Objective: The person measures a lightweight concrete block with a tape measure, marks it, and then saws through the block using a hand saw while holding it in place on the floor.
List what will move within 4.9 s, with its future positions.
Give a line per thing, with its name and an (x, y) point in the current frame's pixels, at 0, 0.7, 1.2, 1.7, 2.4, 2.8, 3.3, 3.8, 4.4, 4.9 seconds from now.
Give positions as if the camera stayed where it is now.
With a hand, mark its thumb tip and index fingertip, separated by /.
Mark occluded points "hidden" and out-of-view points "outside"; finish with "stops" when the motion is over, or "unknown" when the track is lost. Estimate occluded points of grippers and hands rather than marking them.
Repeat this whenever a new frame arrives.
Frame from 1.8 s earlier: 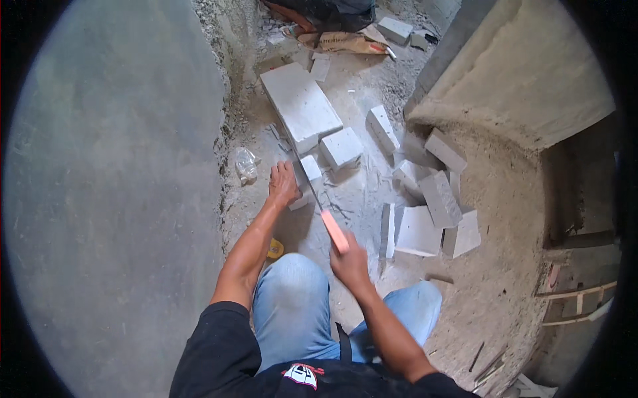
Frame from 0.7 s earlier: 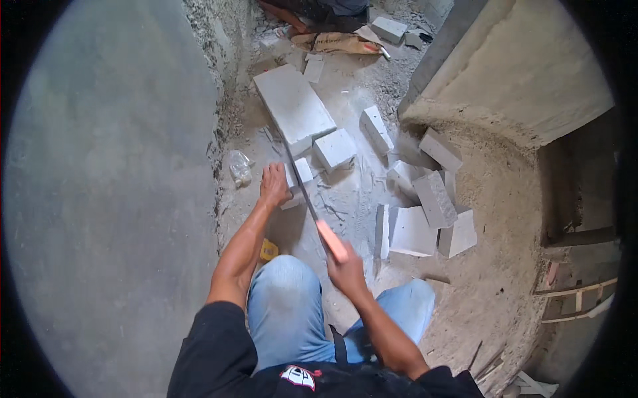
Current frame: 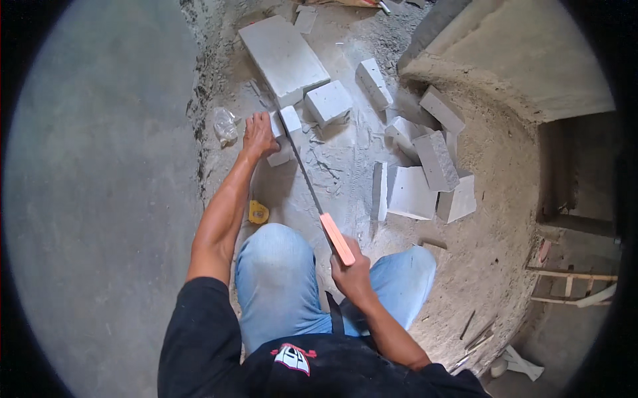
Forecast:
hand saw with orange handle: (315, 199) (314, 192) (306, 168) (308, 179) (310, 175) (307, 160) (310, 182) (308, 163) (315, 192) (308, 158)
right hand: (331, 243)/(337, 228) (332, 238)/(334, 218) (324, 220)/(328, 204) (323, 222)/(328, 208) (322, 219)/(328, 202) (322, 217)/(327, 199) (328, 234)/(332, 216) (324, 216)/(327, 198) (327, 235)/(333, 218) (327, 213)/(331, 197)

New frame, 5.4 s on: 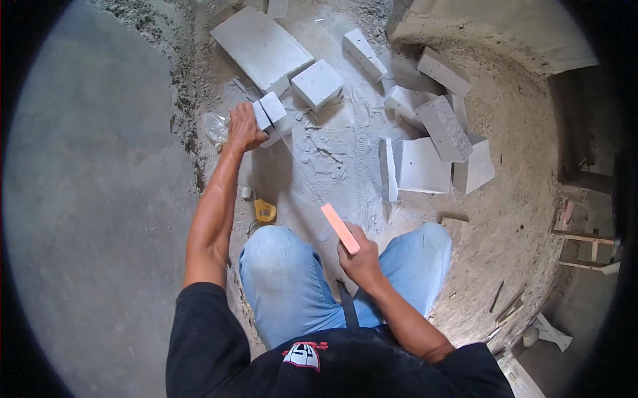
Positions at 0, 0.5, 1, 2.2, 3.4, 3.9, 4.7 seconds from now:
hand saw with orange handle: (312, 187) (298, 148) (310, 185) (299, 153) (306, 175) (293, 144) (304, 179)
right hand: (336, 232)/(337, 217) (327, 206)/(325, 188) (333, 229)/(334, 215) (321, 208)/(326, 191) (328, 214)/(330, 197) (316, 185)/(319, 170) (330, 222)/(330, 207)

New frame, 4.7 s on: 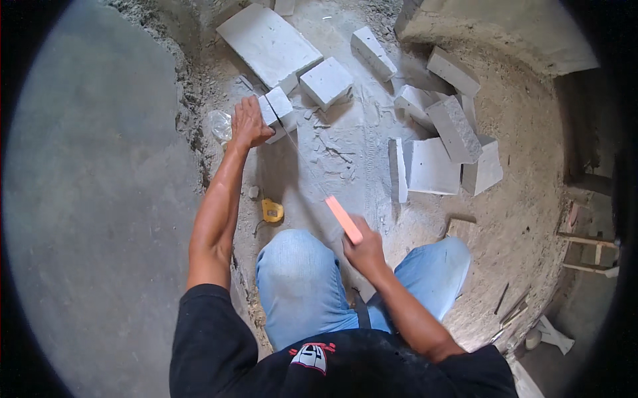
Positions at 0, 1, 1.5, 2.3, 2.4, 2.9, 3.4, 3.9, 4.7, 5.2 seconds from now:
hand saw with orange handle: (315, 179) (315, 180) (312, 152) (312, 163) (315, 182) (313, 153) (316, 184) (315, 155) (316, 183) (315, 157)
right hand: (341, 223)/(341, 208) (339, 223)/(344, 212) (336, 202)/(337, 186) (338, 213)/(338, 197) (338, 224)/(340, 209) (337, 200)/(338, 186) (341, 223)/(342, 210) (335, 200)/(336, 186) (339, 222)/(340, 207) (336, 206)/(339, 191)

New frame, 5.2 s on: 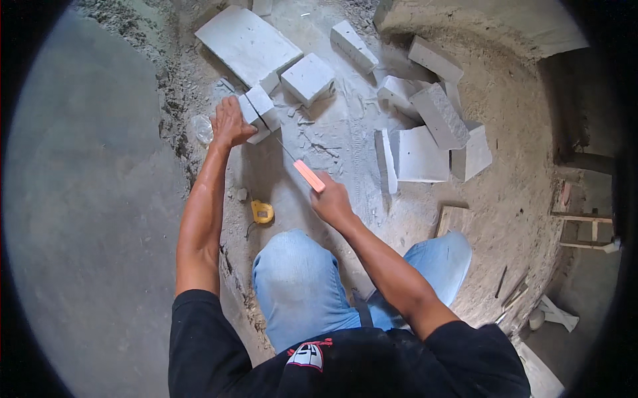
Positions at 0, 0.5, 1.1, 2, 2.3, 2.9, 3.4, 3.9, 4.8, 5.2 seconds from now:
hand saw with orange handle: (290, 156) (292, 185) (288, 175) (291, 165) (294, 169) (284, 161) (293, 180) (286, 160) (296, 178) (294, 178)
long white concrete block piece: (263, 104) (250, 109) (254, 108) (260, 108) (261, 107) (254, 110) (250, 110) (256, 110) (257, 106) (252, 101)
squarish white concrete block piece: (250, 114) (236, 120) (239, 119) (248, 117) (247, 118) (242, 120) (239, 118) (250, 118) stops
left hand: (248, 131)/(233, 108) (242, 132)/(228, 108) (245, 132)/(230, 107) (245, 132)/(230, 106) (248, 131)/(234, 106) (240, 133)/(228, 109) (234, 130)/(222, 106) (243, 130)/(231, 108) (243, 128)/(229, 105) (242, 125)/(228, 101)
right hand: (317, 203)/(318, 188) (318, 221)/(321, 204) (317, 215)/(319, 199) (317, 208)/(317, 193) (319, 208)/(318, 192) (310, 204)/(310, 186) (319, 223)/(321, 207) (307, 199)/(309, 186) (318, 218)/(320, 203) (321, 216)/(323, 199)

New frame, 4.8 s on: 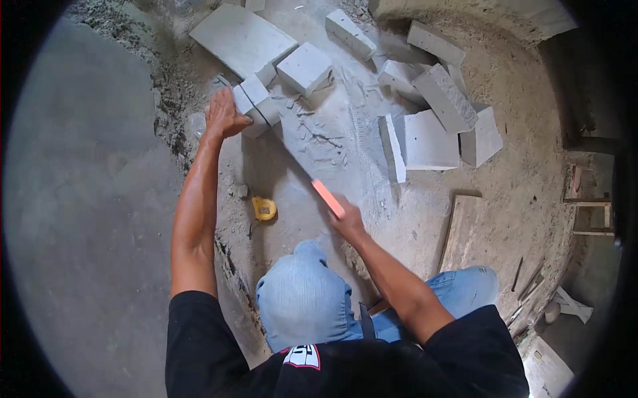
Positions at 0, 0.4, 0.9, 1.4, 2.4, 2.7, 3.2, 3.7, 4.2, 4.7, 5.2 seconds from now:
hand saw with orange handle: (302, 169) (300, 168) (314, 170) (361, 148) (370, 155) stops
long white concrete block piece: (259, 97) (254, 93) (254, 93) (258, 92) (367, 121) (374, 165) (362, 199) (377, 313) (366, 280) (304, 341) (86, 59)
squarish white concrete block piece: (246, 107) (245, 109) (234, 111) (233, 122) stops
left hand: (245, 119)/(230, 96) (243, 116)/(228, 92) (245, 116)/(226, 92) (267, 101)/(252, 70) (356, 61)/(310, 47) (335, 79)/(337, 69) (290, 99)/(324, 84) (289, 118)/(363, 101) (324, 114)/(339, 107) (324, 93)/(330, 86) (207, 7)/(217, 15)
right hand: (327, 211)/(329, 195) (330, 210)/(332, 191) (358, 212)/(356, 198) (416, 171)/(413, 159) (393, 155)/(401, 115) (412, 169)/(399, 143) (413, 166)/(395, 149) (425, 159)/(388, 157) (386, 197)/(388, 149) (396, 153)/(390, 123) (406, 151)/(407, 130)

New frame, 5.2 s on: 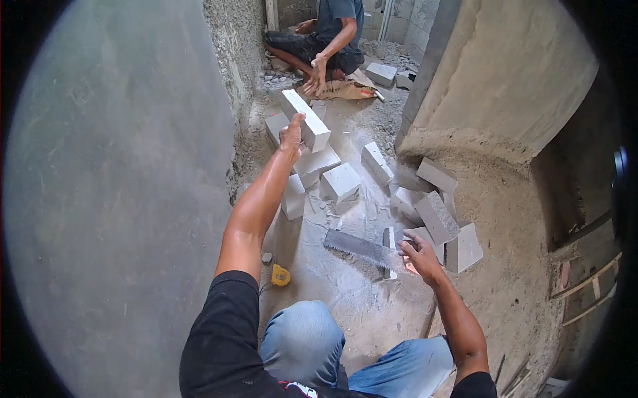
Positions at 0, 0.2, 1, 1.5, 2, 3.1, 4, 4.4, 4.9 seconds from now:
long white concrete block piece: (306, 119) (300, 105) (279, 14) (279, 14) (279, 14) hidden hidden hidden hidden
squarish white concrete block piece: (293, 197) (293, 197) (293, 197) (294, 196) (295, 199) (306, 219) stops
left hand: (303, 114)/(303, 120) (301, 103)/(302, 111) (326, 146)/(309, 137) (299, 204)/(289, 173) (296, 209)/(293, 179) (311, 225)/(303, 194) stops
right hand: (401, 244)/(404, 233) (405, 244)/(407, 236) (409, 245)/(409, 237) (416, 244)/(415, 235) stops

